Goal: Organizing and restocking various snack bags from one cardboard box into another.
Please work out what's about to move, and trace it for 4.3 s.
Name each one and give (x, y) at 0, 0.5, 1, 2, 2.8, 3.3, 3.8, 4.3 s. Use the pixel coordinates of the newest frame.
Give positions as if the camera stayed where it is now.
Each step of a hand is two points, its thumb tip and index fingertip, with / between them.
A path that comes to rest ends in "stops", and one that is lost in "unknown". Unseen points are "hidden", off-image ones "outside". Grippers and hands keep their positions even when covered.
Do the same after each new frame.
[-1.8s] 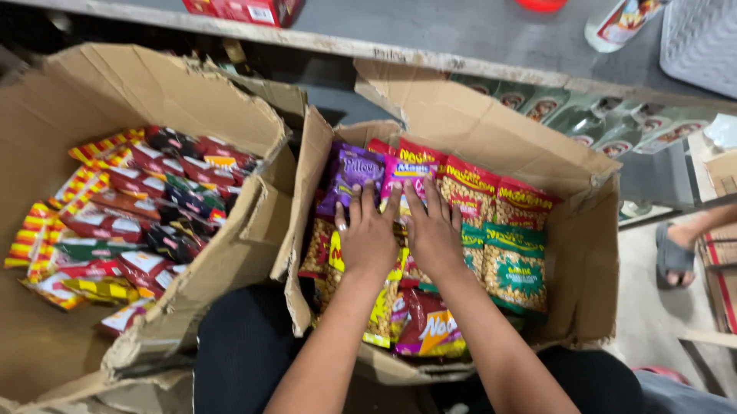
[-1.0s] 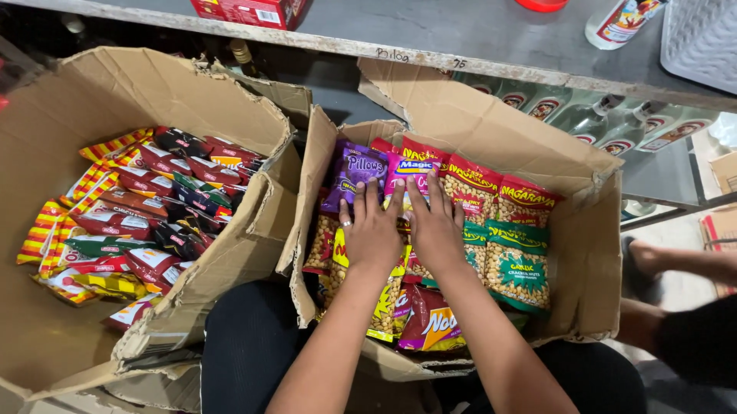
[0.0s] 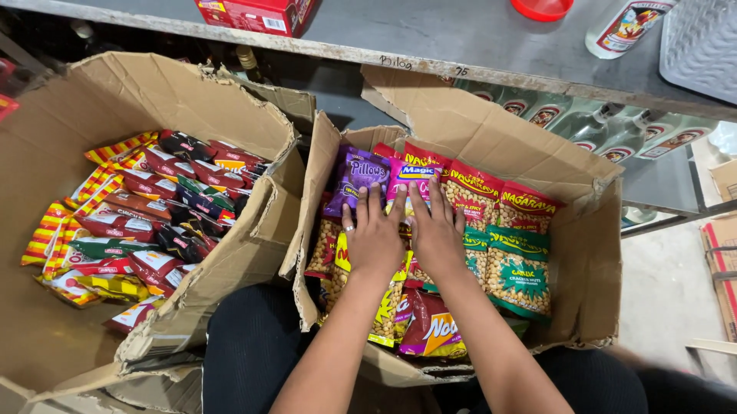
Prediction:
maroon Nova chip bag: (136, 314) (136, 314) (136, 314) hidden (188, 301) (176, 320) (182, 331) (176, 320)
left hand: (397, 222)/(399, 190) (400, 221)/(400, 188) (408, 224)/(407, 188) (98, 280)/(83, 242) (135, 354)/(135, 344) (121, 321)/(121, 306) (107, 329)/(111, 315) (108, 330)/(109, 318)
right hand: (410, 220)/(413, 184) (410, 221)/(414, 184) (414, 224)/(417, 188) (296, 281)/(285, 233) (157, 351)/(159, 304) (189, 338)/(173, 328) (174, 353)/(163, 331) (164, 347)/(168, 330)

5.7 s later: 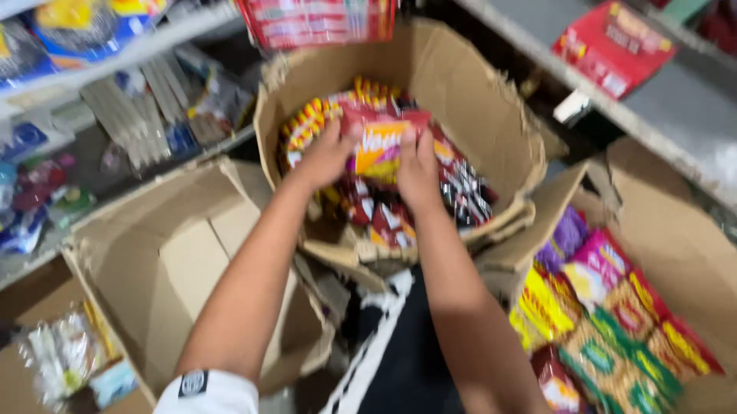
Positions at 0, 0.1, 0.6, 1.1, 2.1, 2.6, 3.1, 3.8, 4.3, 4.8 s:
maroon Nova chip bag: (381, 144) (379, 140) (453, 136) outside outside outside outside outside outside outside
left hand: (359, 122)/(353, 113) (357, 126)/(354, 117) (405, 104)/(395, 90) (612, 125)/(587, 101) (725, 313)/(725, 275) (675, 316)/(693, 286) (608, 319)/(641, 282) (624, 297)/(657, 271) (630, 297)/(644, 258) (633, 296)/(643, 260)
right hand: (410, 131)/(410, 123) (408, 128)/(405, 125) (428, 132)/(473, 106) (652, 171)/(715, 137) outside (680, 316)/outside (660, 314)/(712, 293) (641, 304)/(680, 280) (647, 298)/(684, 282) (641, 296)/(679, 281)

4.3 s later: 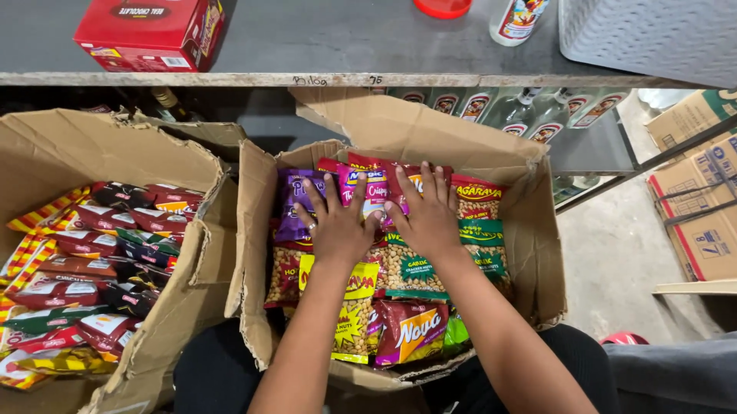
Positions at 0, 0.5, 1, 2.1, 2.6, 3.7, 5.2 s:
yellow Pillows snack bag: (67, 361) (67, 361) (67, 361) (67, 361) (67, 361) (67, 361) (86, 364)
left hand: (378, 214)/(361, 174) (378, 213)/(361, 176) (368, 214)/(360, 179) (370, 210)/(353, 177) (371, 210)/(354, 178) (366, 218)/(353, 178) (18, 409)/(28, 392)
right hand: (387, 205)/(400, 166) (383, 206)/(398, 168) (388, 204)/(404, 166) (372, 209)/(385, 170) (373, 208)/(386, 170) (379, 207)/(387, 170) (51, 402)/(54, 389)

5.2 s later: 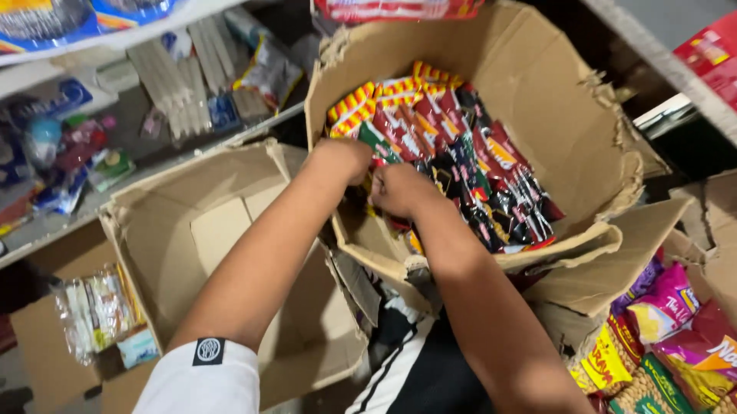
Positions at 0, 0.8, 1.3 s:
yellow Pillows snack bag: (373, 190) (378, 185) (412, 132)
left hand: (346, 181)/(350, 175) (354, 177)/(357, 163) (399, 113)/(383, 100)
right hand: (374, 202)/(379, 197) (380, 180)/(386, 174) (446, 122)/(451, 111)

